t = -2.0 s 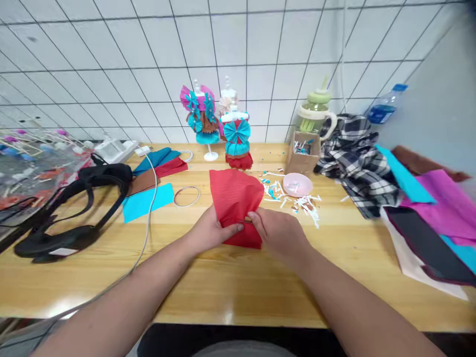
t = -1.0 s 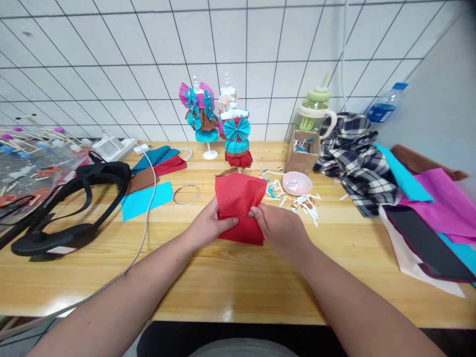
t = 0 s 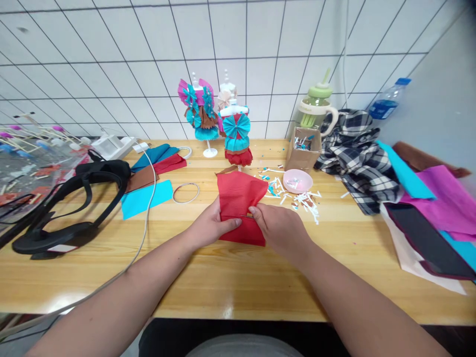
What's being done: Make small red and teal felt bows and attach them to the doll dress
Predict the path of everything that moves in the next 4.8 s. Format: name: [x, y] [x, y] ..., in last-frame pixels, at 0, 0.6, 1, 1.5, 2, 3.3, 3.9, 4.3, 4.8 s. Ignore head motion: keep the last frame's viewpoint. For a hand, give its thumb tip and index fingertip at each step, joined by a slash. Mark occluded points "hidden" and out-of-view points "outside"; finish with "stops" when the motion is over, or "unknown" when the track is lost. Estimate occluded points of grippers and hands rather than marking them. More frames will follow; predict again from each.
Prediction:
left hand: [245, 220]/[243, 196] [245, 223]/[244, 199] [246, 222]/[245, 200] [246, 222]/[245, 198] [247, 223]/[244, 198] [249, 221]/[247, 201] [244, 222]/[240, 187] [243, 221]/[239, 185] [243, 224]/[236, 185]

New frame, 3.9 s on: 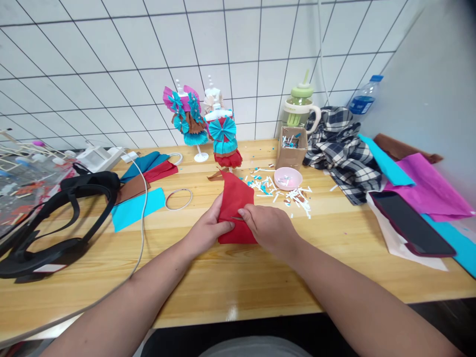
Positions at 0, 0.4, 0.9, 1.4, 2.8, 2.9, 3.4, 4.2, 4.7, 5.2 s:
large red felt sheet: [235, 204] [235, 205] [236, 205] [237, 206] [239, 212] stops
left hand: [237, 224]/[232, 189] [236, 222]/[231, 188] [236, 225]/[228, 188] [239, 226]/[231, 188] [240, 216]/[236, 196] [240, 216]/[236, 194] [237, 211]/[234, 193] [237, 210]/[233, 189] [239, 213]/[234, 190] [240, 215]/[237, 192]

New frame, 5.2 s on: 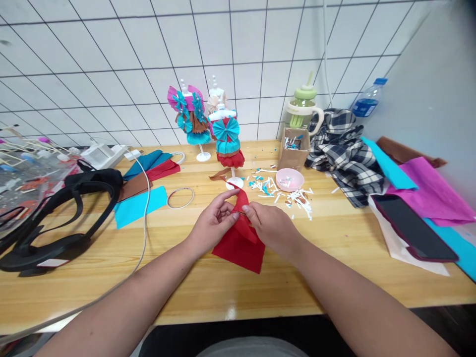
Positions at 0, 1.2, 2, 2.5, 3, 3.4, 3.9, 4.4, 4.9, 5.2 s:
large red felt sheet: [242, 213] [239, 194] [248, 207] [251, 223] [248, 221] [235, 206] [215, 190] [214, 192] [218, 192] [218, 193]
small red felt rectangle: [239, 249] [243, 249] [188, 188] [175, 193] stops
small black thread snips: hidden [267, 198] [269, 198] [268, 191] [269, 191] [265, 197] [253, 209] [248, 222] stops
left hand: [241, 215]/[239, 192] [243, 229]/[248, 217] [188, 185]/[181, 176] [236, 220]/[244, 214] [237, 222]/[252, 215] [231, 208]/[235, 195] [220, 200]/[217, 182] [223, 201]/[222, 192] [226, 204]/[223, 194] [226, 205]/[224, 196]
right hand: [245, 208]/[251, 220] [255, 197]/[261, 205] [258, 205]/[256, 202] [252, 204]/[256, 193] [252, 204]/[253, 181] [265, 184]/[258, 182] [250, 195]/[245, 207] [242, 205]/[241, 222] stops

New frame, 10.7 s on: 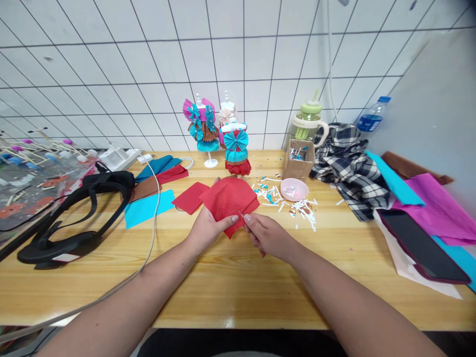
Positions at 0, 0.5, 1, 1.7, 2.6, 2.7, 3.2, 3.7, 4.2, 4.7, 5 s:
large red felt sheet: [230, 202] [231, 203] [231, 203] [231, 204] [233, 203] [233, 203] [234, 206] [235, 206] [234, 208] stops
small black thread snips: [253, 233] [253, 233] [251, 231] [251, 231] [251, 231] [251, 231] [250, 231] [250, 230] [245, 223] stops
left hand: [239, 216]/[235, 201] [240, 215]/[236, 203] [241, 217]/[234, 196] [233, 208]/[215, 181] [235, 210]/[213, 181] [236, 210]/[214, 181] [238, 211]/[213, 181] [240, 213]/[216, 182] [230, 208]/[214, 183] [238, 212]/[214, 182] [236, 209]/[215, 183]

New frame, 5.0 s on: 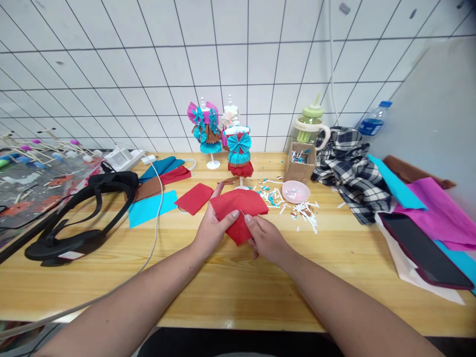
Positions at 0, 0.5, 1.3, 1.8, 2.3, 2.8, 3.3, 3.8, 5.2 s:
large red felt sheet: [239, 211] [240, 214] [239, 214] [239, 214] [239, 213] [240, 213] [241, 214] [243, 215] [252, 218]
left hand: [238, 210]/[218, 184] [242, 213]/[221, 185] [237, 210]/[225, 186] [237, 210]/[222, 184] [238, 211]/[222, 184] [240, 213]/[224, 185] [244, 216]/[228, 186] [246, 219]/[230, 187] [239, 212]/[228, 185]

